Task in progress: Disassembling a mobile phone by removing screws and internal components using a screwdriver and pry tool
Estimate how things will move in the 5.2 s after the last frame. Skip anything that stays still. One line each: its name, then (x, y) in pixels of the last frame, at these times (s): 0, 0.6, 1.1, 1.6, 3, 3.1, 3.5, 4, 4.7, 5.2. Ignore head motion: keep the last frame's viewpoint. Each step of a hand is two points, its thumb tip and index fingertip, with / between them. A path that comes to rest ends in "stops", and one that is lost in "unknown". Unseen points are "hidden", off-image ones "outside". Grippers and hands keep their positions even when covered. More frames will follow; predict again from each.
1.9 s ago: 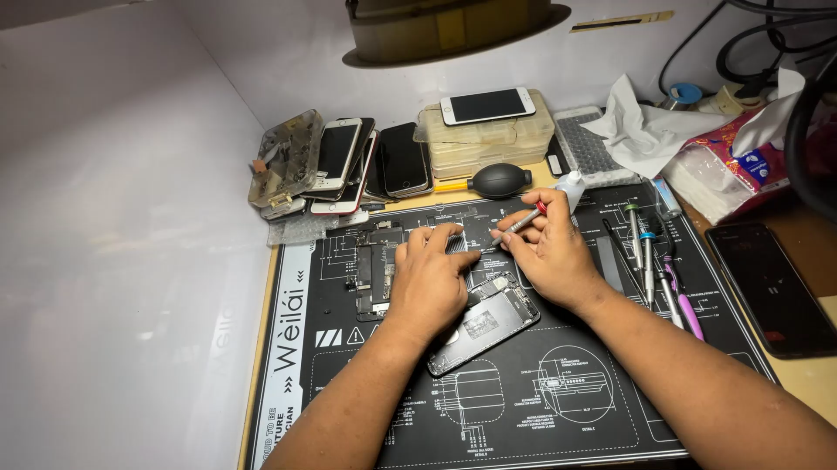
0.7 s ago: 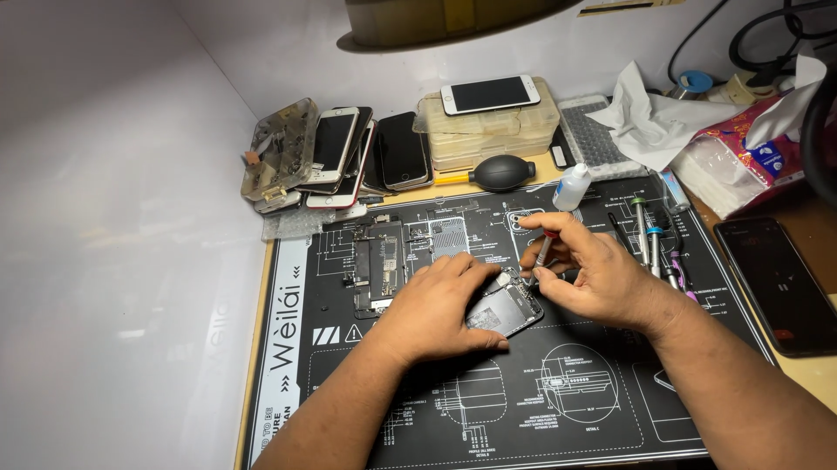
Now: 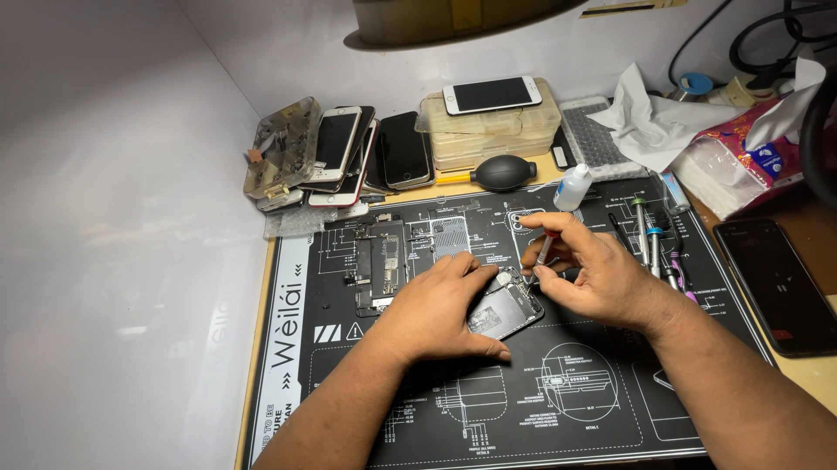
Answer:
red-capped precision screwdriver: (543, 255) (536, 266) (535, 268) (536, 269) (554, 229) (551, 220) (533, 225) (532, 227) (570, 225) (547, 255)
left hand: (513, 364)/(492, 271) (505, 352)/(493, 270) (508, 354)/(497, 267) (508, 354)/(497, 267) (506, 363)/(494, 278) (505, 352)/(497, 284) (465, 271)/(468, 253) (473, 277)/(484, 261) (485, 288)/(476, 269) (496, 386)/(490, 287)
right hand: (543, 273)/(526, 223) (532, 276)/(507, 244) (536, 282)/(512, 243) (550, 275)/(515, 238) (547, 248)/(555, 183) (540, 237)/(557, 185) (524, 237)/(545, 208) (523, 236)/(545, 206) (556, 238)/(569, 194) (546, 268)/(536, 226)

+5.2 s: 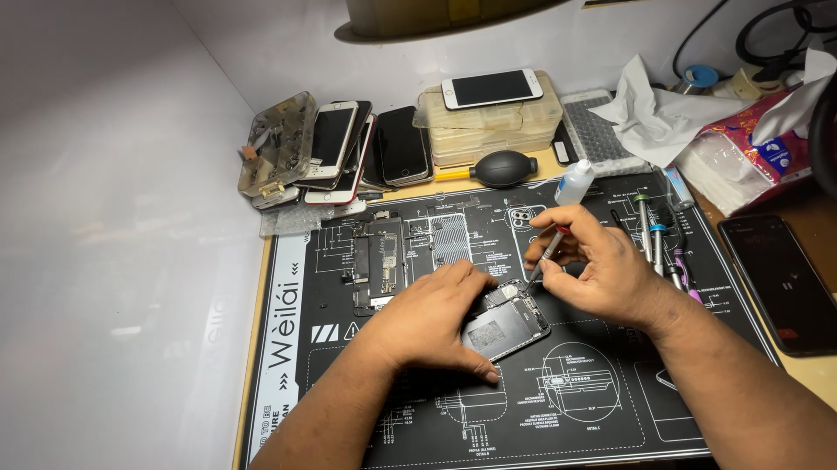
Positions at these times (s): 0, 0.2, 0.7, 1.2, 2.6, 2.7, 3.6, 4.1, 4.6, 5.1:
red-capped precision screwdriver: (548, 253) (543, 256) (534, 266) (530, 276) (531, 270) (532, 269) (536, 260) stops
left hand: (496, 388)/(489, 286) (496, 383)/(490, 286) (493, 378)/(490, 286) (494, 378)/(490, 285) (493, 370)/(494, 285) (494, 371)/(493, 287) (501, 326)/(490, 286) (496, 325)/(491, 283) stops
right hand: (547, 266)/(536, 224) (544, 269)/(530, 228) (525, 278)/(504, 238) (528, 286)/(504, 258) (535, 288)/(509, 243) (531, 287)/(506, 244) (540, 274)/(516, 223) (543, 273)/(519, 220) (539, 275)/(516, 224) (533, 276)/(514, 222)

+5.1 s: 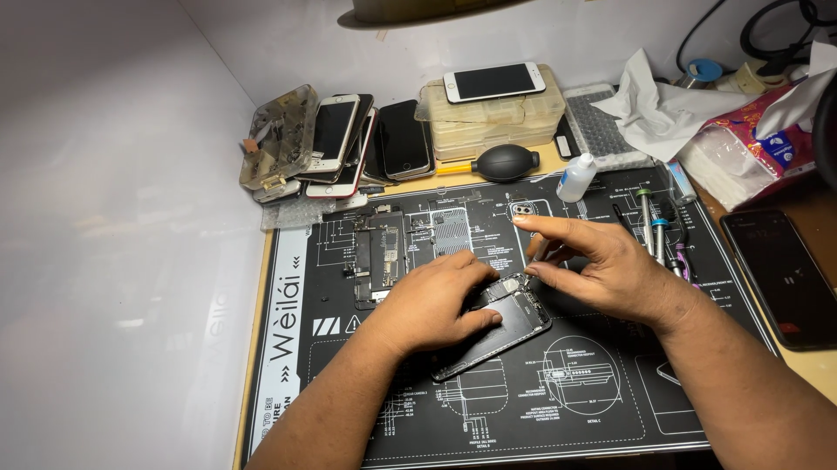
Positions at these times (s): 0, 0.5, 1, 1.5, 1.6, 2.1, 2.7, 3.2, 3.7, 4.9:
red-capped precision screwdriver: (538, 255) (538, 253) (539, 244) (546, 234) (550, 232) (548, 232) (551, 229) (540, 243) (537, 243) (532, 248)
left hand: (495, 318)/(493, 278) (494, 320)/(493, 279) (503, 288)/(498, 268) (481, 264)/(479, 260) (455, 245)/(452, 241) (468, 246)/(468, 243) (460, 242)/(465, 239) (489, 259)/(464, 275) (498, 305)/(500, 291) (495, 315)/(498, 293)
right hand: (535, 269)/(517, 216) (543, 269)/(519, 210) (540, 259)/(540, 192) (541, 253)/(549, 188) (546, 247)/(555, 184) (545, 247)/(551, 184) (549, 244)/(553, 182) (540, 257)/(528, 198) (536, 258)/(521, 204) (527, 255)/(510, 218)

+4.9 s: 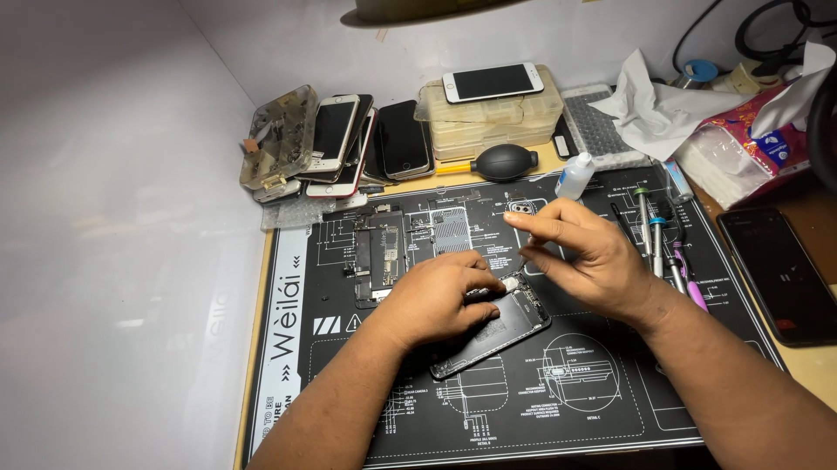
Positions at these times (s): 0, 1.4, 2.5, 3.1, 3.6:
red-capped precision screwdriver: (531, 245) (529, 247) (531, 236) (549, 220) (546, 222)
left hand: (494, 313)/(498, 291) (495, 313)/(499, 292) (494, 279)/(495, 265) (462, 246)/(462, 241) (466, 247)/(470, 243)
right hand: (526, 253)/(510, 216) (526, 265)/(512, 206) (526, 252)/(539, 184) (540, 237)/(559, 169) (536, 241)/(554, 172)

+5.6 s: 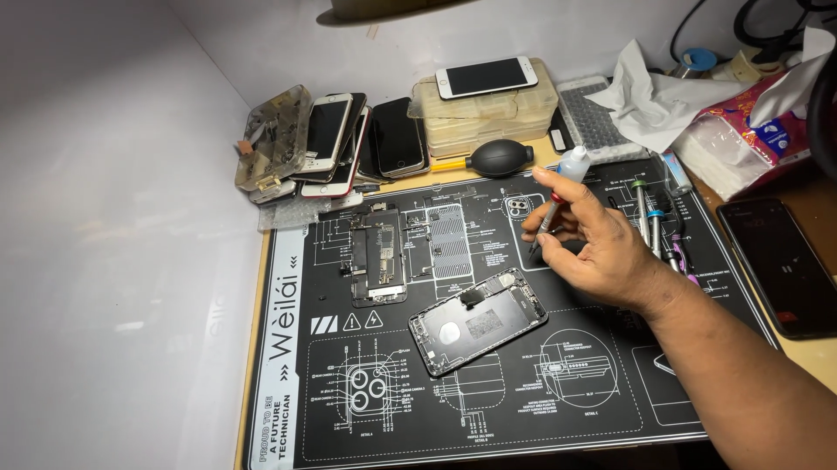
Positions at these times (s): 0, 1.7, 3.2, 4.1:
opened phone rear housing: (479, 322) (479, 322) (497, 343) (495, 349)

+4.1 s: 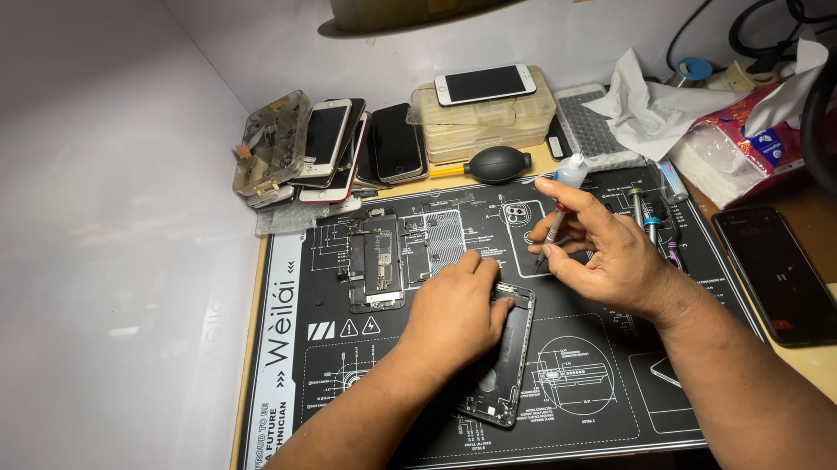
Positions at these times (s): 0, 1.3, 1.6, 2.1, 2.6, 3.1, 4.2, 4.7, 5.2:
red-capped precision screwdriver: (551, 235) (550, 235) (547, 237) (532, 252) (528, 267) (529, 308) (566, 243) (535, 241) (562, 265)
left hand: (506, 304)/(492, 280) (491, 291)/(486, 279) (496, 304)/(489, 281) (497, 304)/(488, 282) (488, 288)/(486, 281) (486, 291)/(487, 282) (495, 294)/(488, 280) (493, 295)/(488, 280) (501, 380)/(497, 270)
right hand: (552, 252)/(541, 183) (551, 255)/(539, 185) (548, 259)/(534, 188) (533, 272)/(510, 211) (552, 278)/(525, 266) (544, 301)/(542, 293) (558, 252)/(574, 237) (538, 247)/(547, 230) (556, 274)/(542, 269)

